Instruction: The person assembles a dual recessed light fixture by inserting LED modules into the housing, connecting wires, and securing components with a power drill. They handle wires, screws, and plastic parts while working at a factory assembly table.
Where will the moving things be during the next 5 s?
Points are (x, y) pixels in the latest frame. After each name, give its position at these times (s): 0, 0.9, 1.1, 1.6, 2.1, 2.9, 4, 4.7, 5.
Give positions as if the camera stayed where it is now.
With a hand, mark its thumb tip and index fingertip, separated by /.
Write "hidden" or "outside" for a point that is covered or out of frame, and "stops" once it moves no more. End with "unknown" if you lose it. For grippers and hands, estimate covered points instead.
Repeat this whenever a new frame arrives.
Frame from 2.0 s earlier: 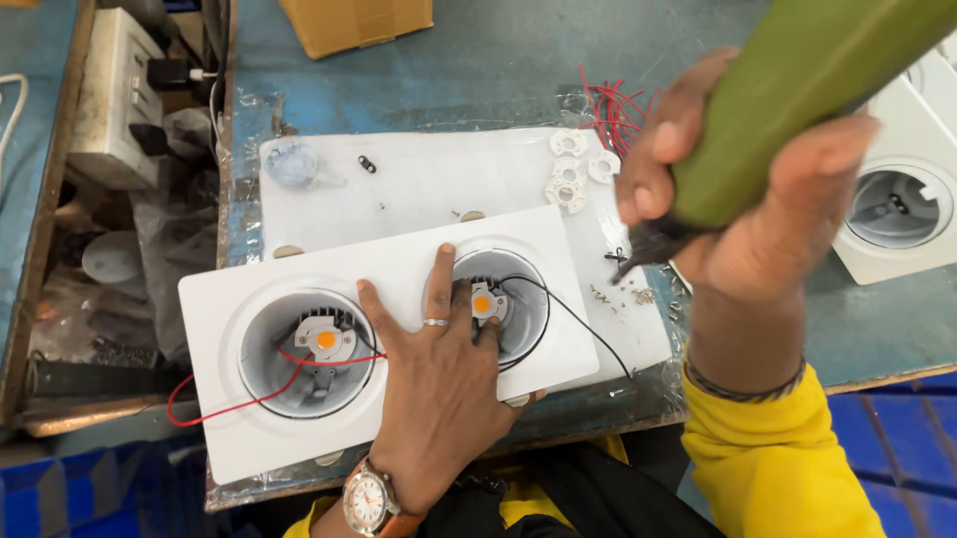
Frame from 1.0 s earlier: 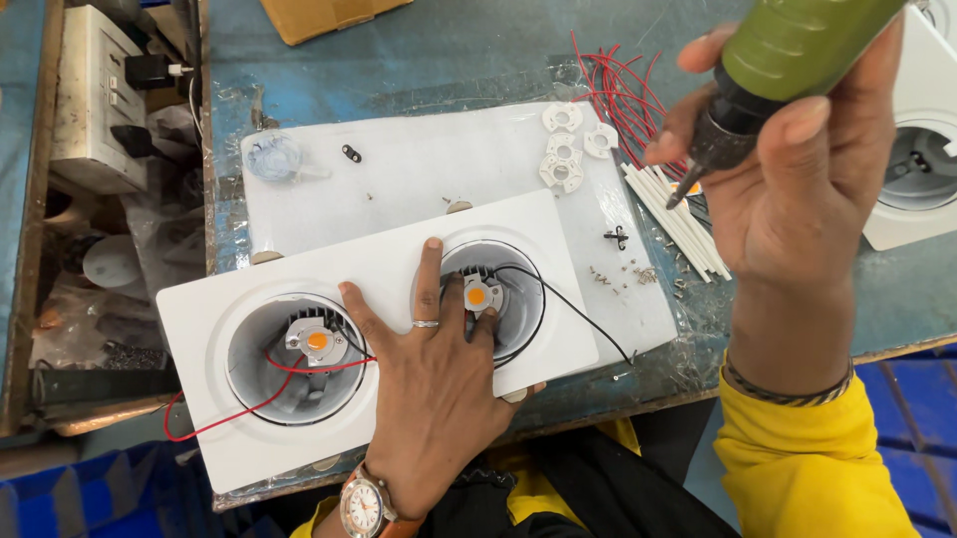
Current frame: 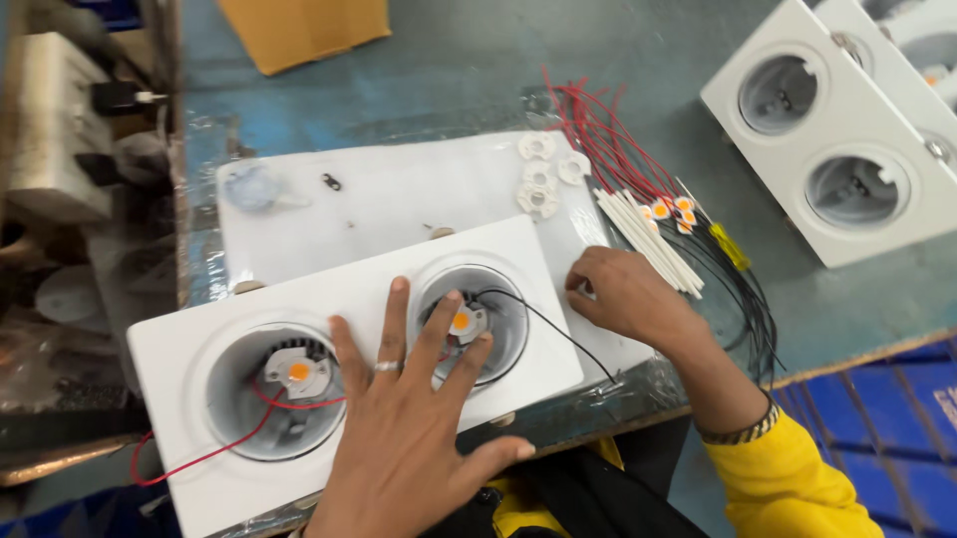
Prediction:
green electric screwdriver: hidden (462, 102) (462, 102) hidden hidden (494, 92) (451, 283) (408, 272) (276, 260)
left hand: (524, 444)/(478, 335) (371, 524)/(315, 406) outside/(307, 422) (423, 476)/(395, 365) (474, 435)/(450, 332) (454, 457)/(424, 366) (449, 449)/(376, 318) (410, 396)/(386, 305) (450, 443)/(389, 321)
right hand: (572, 297)/(575, 290) (427, 358)/(419, 338) (438, 346)/(424, 334) (461, 310)/(446, 308) (460, 324)/(443, 319) outside (774, 280)/(620, 152) (701, 289)/(546, 235) (617, 209)/(520, 101)

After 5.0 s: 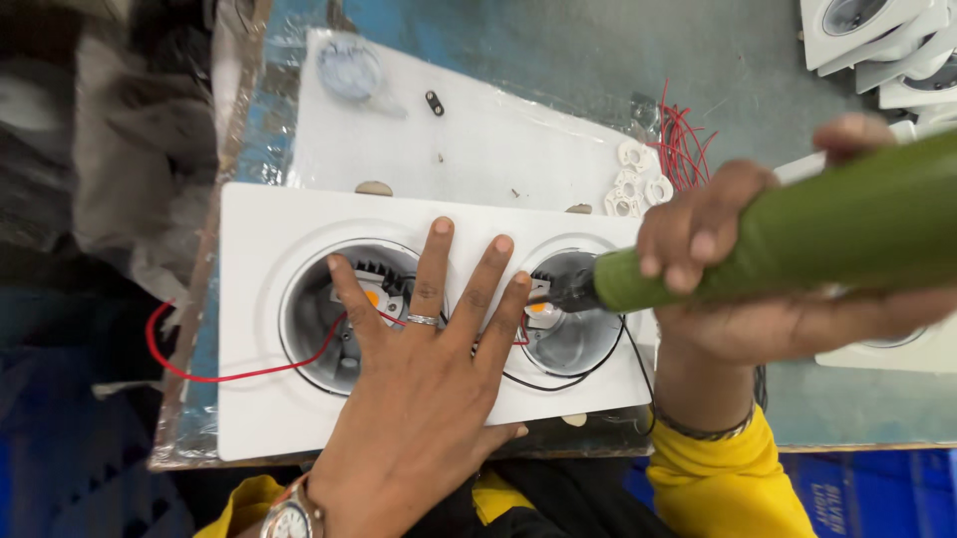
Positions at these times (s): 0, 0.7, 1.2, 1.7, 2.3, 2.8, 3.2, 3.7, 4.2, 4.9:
white dual recessed light fixture with wires: (456, 317) (475, 329) (450, 338) (448, 336) (445, 343) (458, 342) (448, 336) (448, 336) (454, 337) (460, 334)
left hand: (517, 432)/(514, 285) (597, 309)/(557, 274) (571, 283)/(538, 249) (563, 275)/(525, 247) (568, 275)/(525, 249) (566, 282)/(539, 260) (571, 289)/(535, 258) (578, 285)/(537, 260) (568, 289)/(540, 259) (544, 290)/(564, 234)
right hand: (939, 304)/(850, 132) (645, 335)/(643, 326) (566, 317)/(572, 272) (684, 367)/(669, 345) (635, 415)/(625, 412) (647, 372)/(645, 359) (564, 332)/(559, 324) (587, 350)/(562, 334) (587, 351)/(548, 322) (567, 348)/(547, 321)

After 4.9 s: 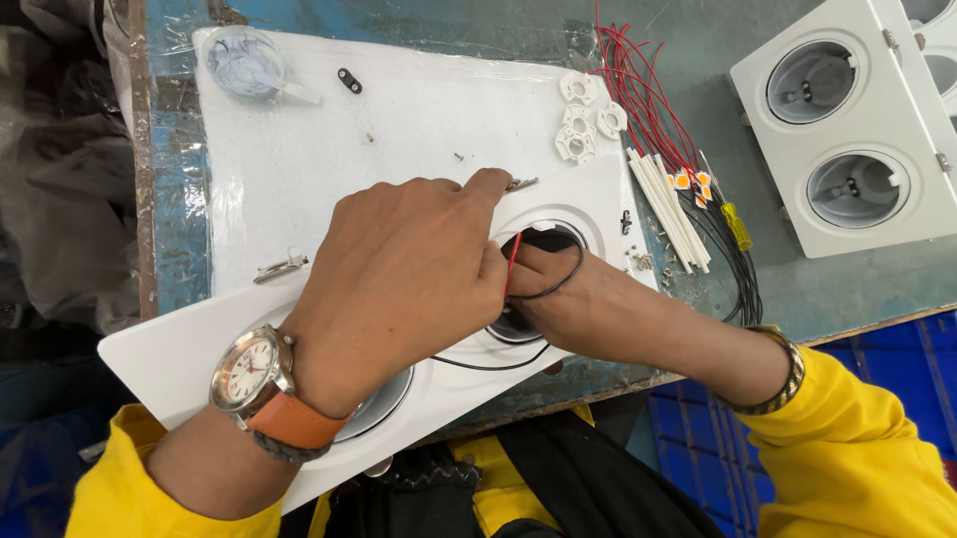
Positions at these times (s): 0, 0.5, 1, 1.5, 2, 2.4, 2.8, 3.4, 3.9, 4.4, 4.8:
white dual recessed light fixture with wires: (407, 321) (394, 325) (393, 329) (398, 322) (402, 297) (382, 272) (386, 276) (398, 320) (410, 310) (464, 319) (430, 298)
left hand: (470, 257)/(484, 190) (470, 254)/(461, 228) (474, 261)/(462, 231) (482, 257)/(482, 199) (465, 217)/(465, 147) (423, 183)/(415, 118) (418, 189)/(407, 117) (447, 246)/(456, 174) (394, 286)/(335, 201) (371, 378)/(358, 315) (399, 391)/(383, 281)
right hand: (526, 309)/(496, 286) (519, 303)/(504, 294) (522, 299)/(504, 285) (519, 308)/(496, 300) (502, 282)/(505, 275) (634, 286)/(629, 277) (521, 331)/(529, 363) (594, 444)/(608, 458) (628, 354)/(675, 294) (602, 223)/(654, 147) (494, 395)/(484, 355)

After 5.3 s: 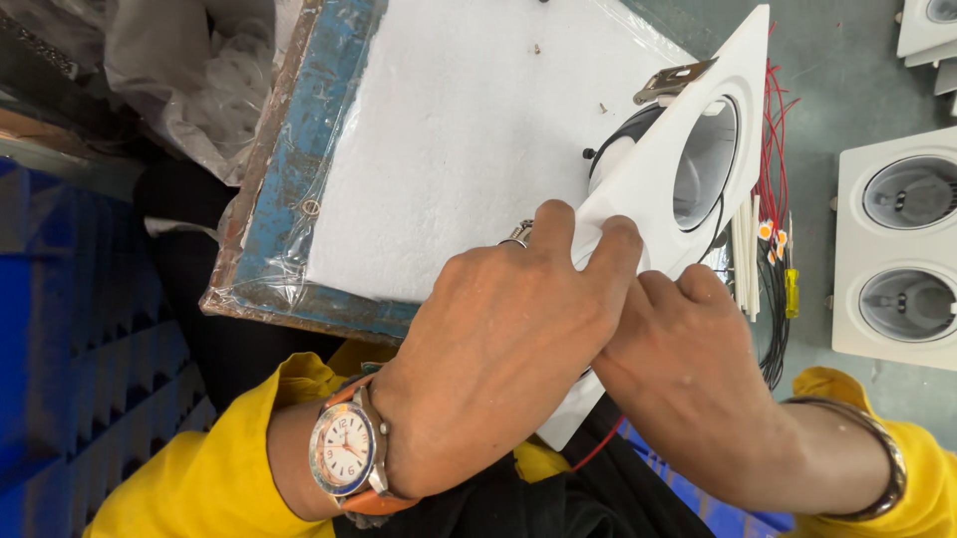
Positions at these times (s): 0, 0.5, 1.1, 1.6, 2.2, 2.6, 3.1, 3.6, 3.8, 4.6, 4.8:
white dual recessed light fixture with wires: (643, 232) (644, 246) (656, 249) (635, 243) (638, 245) (642, 241) (647, 241) (663, 256) (678, 252) (709, 235) (706, 234)
left hand: (564, 306)/(588, 238) (545, 301)/(585, 219) (557, 298)/(592, 223) (665, 316)/(617, 207) (677, 325)/(618, 217) (676, 323)/(621, 210) (645, 321)/(605, 231) (657, 334)/(598, 230) (655, 327)/(602, 216) (639, 289)/(617, 196) (631, 289)/(613, 197)
right hand: (627, 351)/(609, 339) (708, 372)/(679, 335) (711, 396)/(709, 377) (603, 346)/(584, 318) (592, 341)/(594, 323) (579, 343)/(583, 330) (575, 331)/(578, 327) (587, 333)/(564, 318) (605, 349)/(594, 337) (586, 413)/(594, 432) (603, 439)/(604, 449)

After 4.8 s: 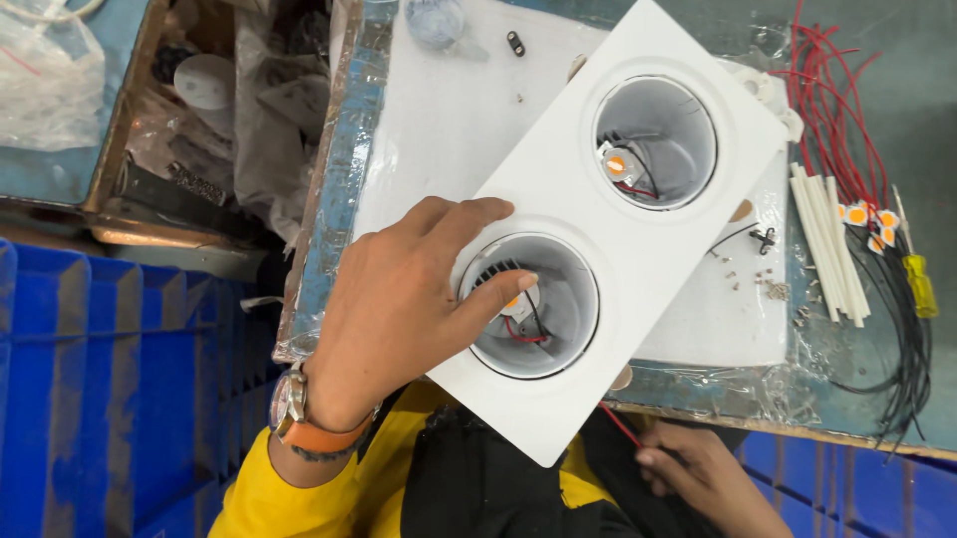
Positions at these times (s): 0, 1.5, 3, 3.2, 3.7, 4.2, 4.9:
white dual recessed light fixture with wires: (592, 224) (574, 204) (611, 244) (616, 266) (625, 280) (620, 255) (618, 191)
left hand: (528, 284)/(501, 208) (497, 227)/(473, 164) (534, 204)/(544, 174) (541, 225)/(548, 182) (550, 244)/(557, 190) (522, 214)/(531, 177) (604, 374)/(604, 368)
right hand: (642, 455)/(647, 467) (561, 361)/(566, 342) (567, 327)/(550, 319) (563, 358)/(568, 324) (578, 349)/(564, 323) (574, 344)/(559, 341) (609, 374)/(601, 386)

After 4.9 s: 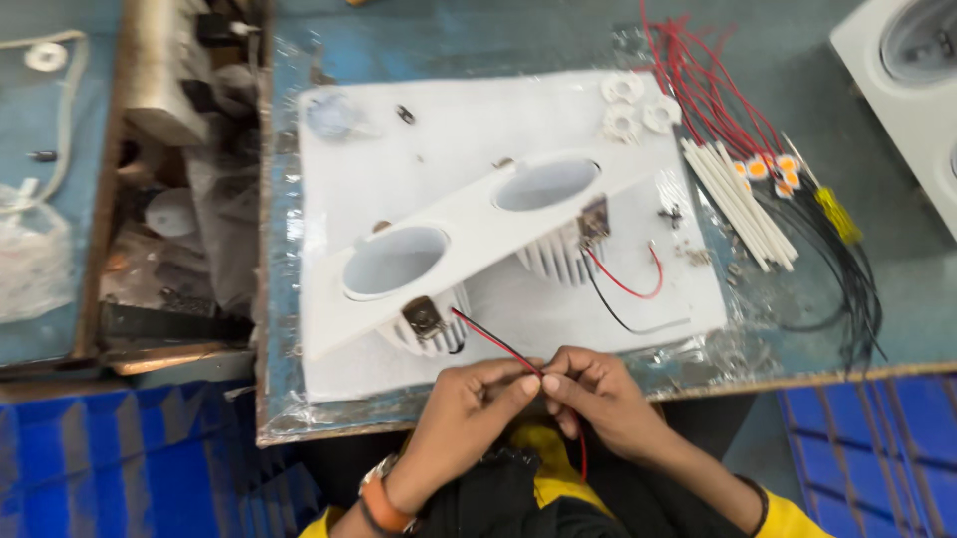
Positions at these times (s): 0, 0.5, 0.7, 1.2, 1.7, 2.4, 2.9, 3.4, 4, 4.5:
white insulating wire sleeve: hidden hidden (722, 161) (795, 215) (677, 369) (667, 361) (662, 355) (639, 325) (524, 317) hidden
left hand: (524, 382)/(532, 376) (551, 349)/(557, 351) (557, 348)/(563, 350) (571, 342)/(577, 336) (570, 303)/(566, 289) (580, 317)/(580, 305) (586, 328)/(589, 321) (561, 376)/(579, 334) (387, 324)/(371, 294) (409, 311)/(395, 292)
right hand: (550, 379)/(549, 392) (810, 206)/(802, 216) (722, 142)/(737, 141) (791, 226)/(787, 221) (681, 382)/(676, 366) (666, 371)/(662, 355) (656, 363)/(651, 343) (577, 323)/(563, 304) (479, 320)/(474, 302) (479, 320)/(466, 299)

